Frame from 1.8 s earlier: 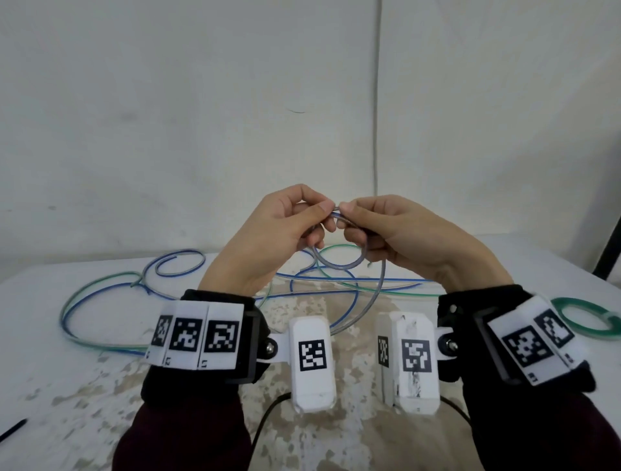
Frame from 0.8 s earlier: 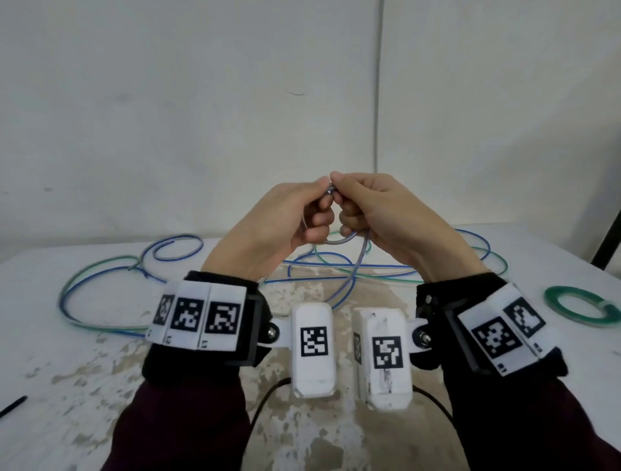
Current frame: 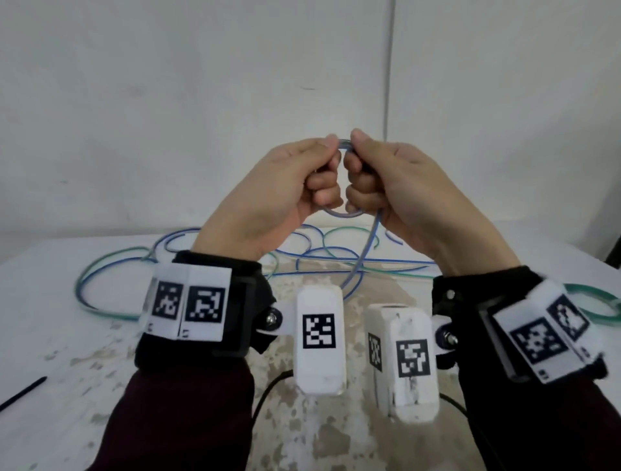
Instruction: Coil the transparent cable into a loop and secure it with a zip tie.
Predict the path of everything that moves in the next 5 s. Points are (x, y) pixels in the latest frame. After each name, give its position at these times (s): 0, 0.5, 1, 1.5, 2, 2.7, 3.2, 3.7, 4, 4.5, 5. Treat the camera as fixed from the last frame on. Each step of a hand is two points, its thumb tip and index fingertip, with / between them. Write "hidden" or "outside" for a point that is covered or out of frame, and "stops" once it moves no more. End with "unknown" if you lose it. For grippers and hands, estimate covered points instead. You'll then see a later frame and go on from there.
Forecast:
transparent cable: (345, 182) (339, 183) (343, 194) (343, 189) (334, 176) (333, 182) (340, 197) (337, 186) (342, 195) (347, 204) (364, 195)
left hand: (331, 138)/(333, 168) (321, 146)/(322, 174) (328, 155)/(327, 183) (327, 152)/(331, 179) (315, 139)/(320, 170) (312, 146)/(321, 179) (332, 151)/(330, 188) (324, 144)/(319, 180) (327, 142)/(322, 178) (338, 168)/(346, 194) (340, 189)/(349, 188)
right hand: (353, 133)/(354, 169) (352, 150)/(346, 183) (352, 155)/(338, 183) (353, 150)/(341, 179) (353, 151)/(339, 179) (351, 156)/(333, 182) (350, 153)/(353, 186) (351, 149)/(339, 181) (351, 150)/(344, 183) (350, 154)/(355, 190) (373, 147)/(373, 181)

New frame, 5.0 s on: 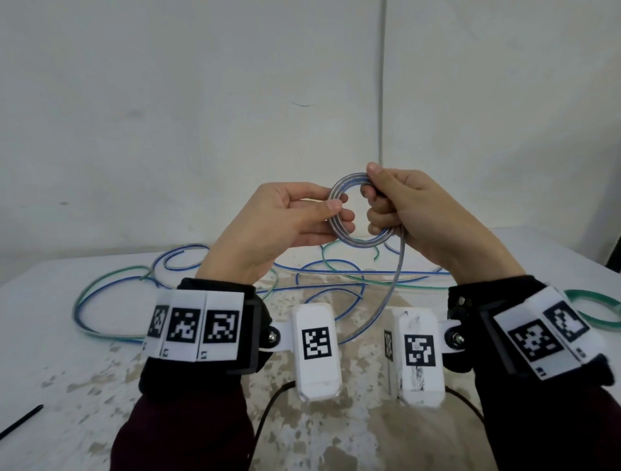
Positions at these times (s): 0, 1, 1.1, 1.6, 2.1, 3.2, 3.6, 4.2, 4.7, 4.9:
transparent cable: (362, 210) (352, 232) (343, 214) (338, 228) (322, 225) (349, 204) (331, 210) (339, 225) (353, 225) (353, 223)
left hand: (338, 204)/(347, 203) (336, 186)/(342, 215) (320, 173)/(327, 201) (334, 191)/(328, 220) (325, 184)/(314, 218) (329, 166)/(328, 201) (316, 176)/(320, 201) (333, 196)/(337, 219) (347, 193)/(339, 206) (345, 192)/(332, 209)
right hand: (368, 162)/(370, 196) (344, 182)/(348, 222) (352, 174)/(342, 210) (345, 181)/(341, 216) (350, 185)/(342, 210) (362, 156)/(360, 191) (354, 175)/(336, 206) (350, 186)/(348, 221) (357, 176)/(348, 217) (352, 176)/(363, 214)

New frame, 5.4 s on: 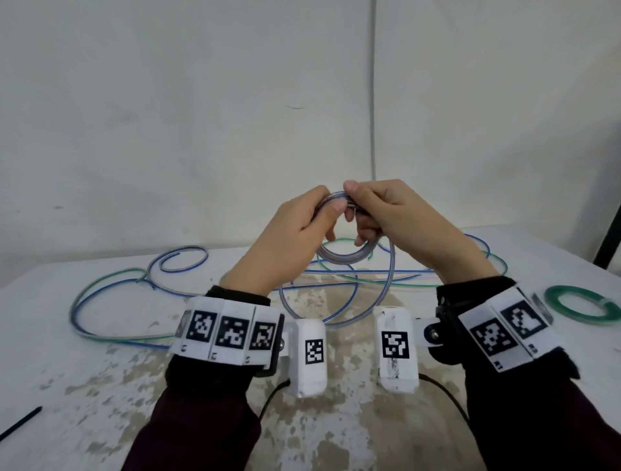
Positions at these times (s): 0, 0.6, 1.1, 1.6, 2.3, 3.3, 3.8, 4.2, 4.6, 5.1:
transparent cable: (346, 228) (335, 211) (347, 228) (337, 232) (339, 236) (330, 221) (321, 211) (327, 218) (330, 204) (315, 207)
left hand: (343, 199)/(338, 219) (329, 193)/(322, 210) (336, 204)/(344, 224) (327, 189)/(330, 221) (333, 194)/(331, 225) (329, 194)/(329, 210) (320, 183)/(313, 207) (323, 185)/(320, 214) (319, 172)/(324, 200) (306, 176)/(306, 202)
right hand: (345, 180)/(345, 217) (355, 179)/(345, 211) (349, 183)/(352, 215) (342, 185)/(334, 218) (342, 186)/(346, 221) (339, 178)/(336, 210) (344, 172)/(329, 206) (344, 173)/(330, 208) (352, 172)/(340, 199) (345, 177)/(320, 200)

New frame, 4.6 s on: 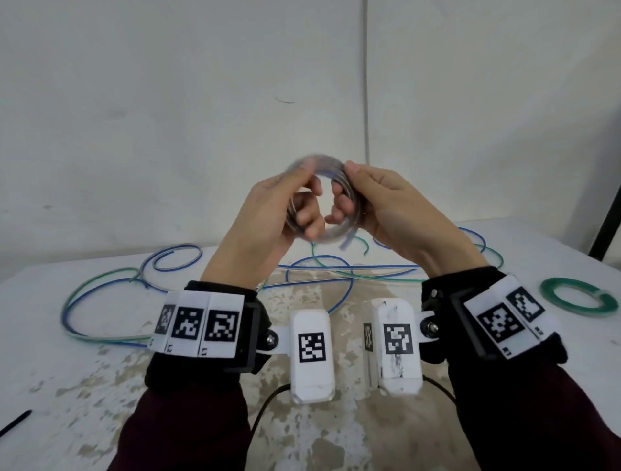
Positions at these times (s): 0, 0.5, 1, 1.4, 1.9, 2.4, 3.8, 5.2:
transparent cable: (321, 199) (306, 202) (299, 193) (295, 194) (309, 199) (180, 277) (32, 419) (296, 270)
black zip tie: (15, 422) (15, 422) (15, 422) (15, 422) (15, 422) hidden hidden (249, 176)
left hand: (309, 166)/(314, 195) (296, 170)/(296, 197) (281, 163)/(287, 189) (286, 164)/(284, 192) (295, 167)/(299, 195) (106, 238)/(146, 276) outside (255, 199)/(266, 179)
right hand: (343, 165)/(331, 193) (336, 170)/(311, 194) (322, 185)/(313, 200) (325, 178)/(303, 199) (332, 163)/(324, 191) (201, 229)/(192, 257) (67, 349)/(50, 397) (301, 221)/(309, 257)

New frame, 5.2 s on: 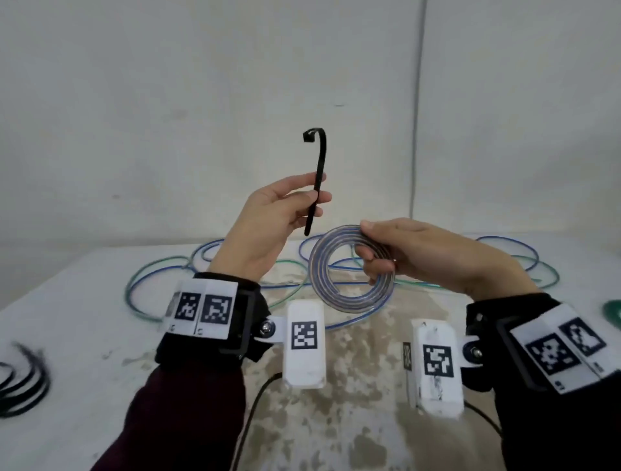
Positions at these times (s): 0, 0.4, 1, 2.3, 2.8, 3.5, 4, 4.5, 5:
transparent cable: (351, 269) (351, 259) (356, 265) (332, 250) (332, 251) (334, 252) (336, 256) (356, 280) (337, 269)
black zip tie: (319, 178) (339, 227) (359, 262) (339, 221) (339, 225) (343, 224) (350, 219) (389, 225) (372, 207)
left hand: (313, 199)/(326, 180) (331, 210)/(343, 222) (354, 215)/(359, 232) (324, 203)/(334, 210) (326, 208)/(344, 208) (328, 205)/(344, 209) (336, 211)/(352, 226) (369, 229)/(387, 245) (350, 215)/(366, 234)
right hand: (358, 222)/(366, 257) (360, 220)/(362, 249) (362, 220)/(369, 254) (338, 218)/(354, 239) (339, 220)/(350, 239) (339, 216)/(354, 238) (344, 204)/(351, 223) (393, 185)/(406, 194) (363, 198)/(369, 205)

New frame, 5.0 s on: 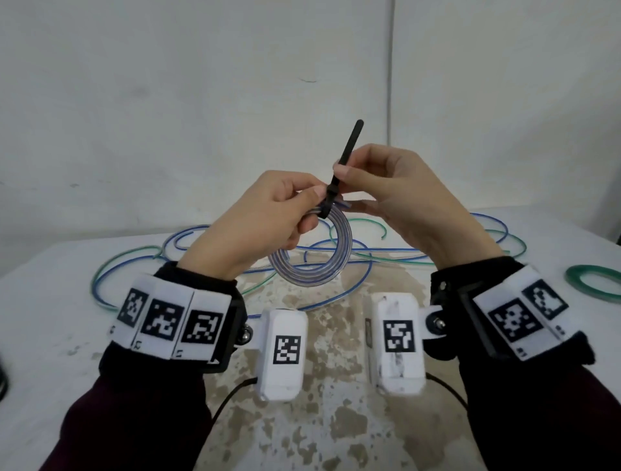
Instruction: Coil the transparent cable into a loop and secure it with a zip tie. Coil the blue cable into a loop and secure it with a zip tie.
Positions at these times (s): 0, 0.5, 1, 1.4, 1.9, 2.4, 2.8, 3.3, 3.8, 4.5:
transparent cable: (310, 245) (334, 242) (322, 246) (320, 242) (302, 243) (363, 201) (568, 254) (613, 280) (614, 278) (616, 274)
black zip tie: (340, 171) (360, 164) (350, 168) (355, 162) (342, 161) (339, 157) (563, 200) outside (599, 235) (599, 235)
left hand: (321, 187)/(339, 207) (335, 183)/(349, 200) (344, 186)/(350, 202) (349, 183)/(340, 209) (320, 188)/(334, 204) (321, 163)/(348, 164) (442, 235)/(453, 237) (418, 268)/(427, 270) (408, 271)/(420, 274) (331, 296)/(328, 294)
right hand: (334, 169)/(340, 176) (350, 160)/(363, 166) (340, 174)/(338, 170) (336, 172)/(342, 171) (336, 164)/(339, 165) (376, 187)/(343, 197) (525, 241)/(523, 254) (576, 277)/(614, 275) (495, 237)/(496, 244) (341, 304)/(340, 301)

